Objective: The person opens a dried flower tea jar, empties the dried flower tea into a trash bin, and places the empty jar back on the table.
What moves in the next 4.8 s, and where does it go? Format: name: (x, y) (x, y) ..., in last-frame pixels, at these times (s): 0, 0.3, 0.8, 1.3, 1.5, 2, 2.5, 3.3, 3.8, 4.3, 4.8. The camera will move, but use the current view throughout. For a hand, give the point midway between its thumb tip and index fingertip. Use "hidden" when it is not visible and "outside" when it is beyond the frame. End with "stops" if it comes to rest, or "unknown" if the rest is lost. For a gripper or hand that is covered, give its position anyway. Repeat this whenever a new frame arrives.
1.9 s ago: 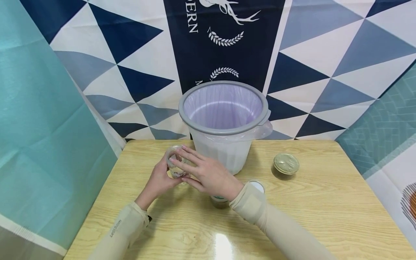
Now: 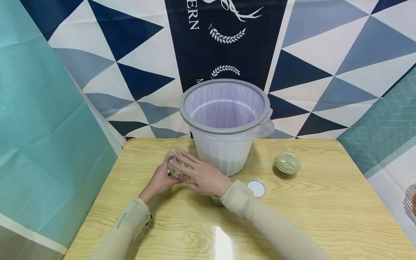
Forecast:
clear jar of dried flower tea: (217, 201) (217, 201) (217, 201) (217, 201) (217, 201) (217, 201) (221, 196) (218, 186) (220, 188) (219, 183) (223, 186)
screw lid with colorful label: (222, 191) (222, 191) (222, 191) (222, 191) (222, 191) (222, 191) (222, 187) (228, 182) (230, 183) (229, 179) (233, 182)
left hand: (190, 166) (188, 167) (179, 164) (198, 173) (205, 179) (221, 190) (230, 192) (227, 184) (227, 187) (228, 183) (233, 184)
right hand: (183, 173) (188, 173) (203, 172) (217, 174) (221, 175) (223, 176) (223, 177) (225, 173) (226, 171) (224, 170) (226, 173)

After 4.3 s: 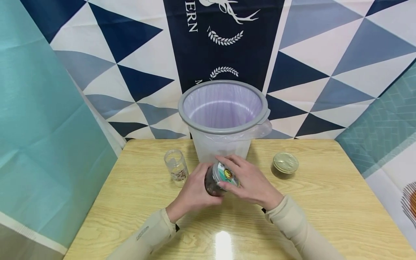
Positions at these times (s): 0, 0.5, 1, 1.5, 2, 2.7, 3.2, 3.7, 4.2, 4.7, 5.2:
clear jar of dried flower tea: (216, 181) (220, 183) (220, 188) (217, 185) (218, 187) (218, 187) (219, 187) stops
screw lid with colorful label: (226, 176) (228, 178) (228, 183) (227, 181) (228, 183) (228, 183) (229, 184) stops
left hand: (226, 183) (231, 184) (233, 189) stops
right hand: (223, 169) (225, 172) (224, 180) (226, 179) (229, 184) (228, 183) (230, 183) (229, 188) (229, 186) (229, 183) (230, 187)

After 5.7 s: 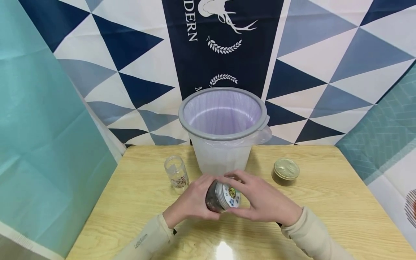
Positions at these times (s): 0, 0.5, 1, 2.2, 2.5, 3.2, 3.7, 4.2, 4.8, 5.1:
screw lid with colorful label: (230, 194) (230, 192) (230, 192) (231, 195) (231, 195) (235, 192) (241, 190) (251, 184) (262, 180) (267, 182)
right hand: (228, 194) (228, 192) (228, 195) (229, 196) (230, 196) (235, 192) (243, 188) (252, 183) (263, 178) (268, 180)

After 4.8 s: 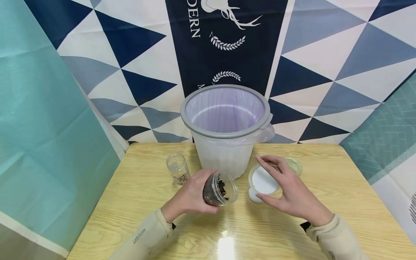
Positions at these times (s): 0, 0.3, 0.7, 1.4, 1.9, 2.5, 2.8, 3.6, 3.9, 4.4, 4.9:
clear jar of dried flower tea: (220, 189) (220, 189) (220, 189) (220, 189) (220, 189) (221, 189) (221, 188) (218, 176) (214, 164) (212, 124) (213, 97)
screw lid with colorful label: (265, 179) (270, 180) (281, 183) (284, 193) (282, 198) stops
left hand: (227, 192) (227, 192) (226, 191) (226, 192) (227, 192) (228, 192) (228, 192) (225, 178) (222, 166) (221, 128) (220, 101)
right hand: (265, 177) (270, 179) (279, 182) (282, 191) (281, 195) (282, 198) (283, 198) (283, 143) (271, 124) (249, 116) (257, 124)

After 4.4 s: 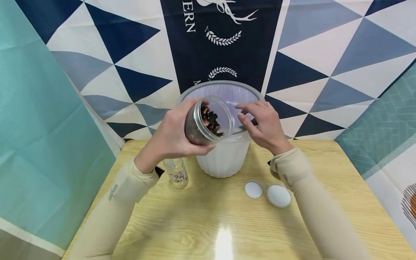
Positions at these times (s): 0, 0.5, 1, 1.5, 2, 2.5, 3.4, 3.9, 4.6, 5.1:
clear jar of dried flower tea: (208, 121) (209, 94) (205, 78) (199, 83) stops
left hand: (217, 125) (216, 98) (211, 81) (207, 83) stops
right hand: (245, 113) (253, 121) stops

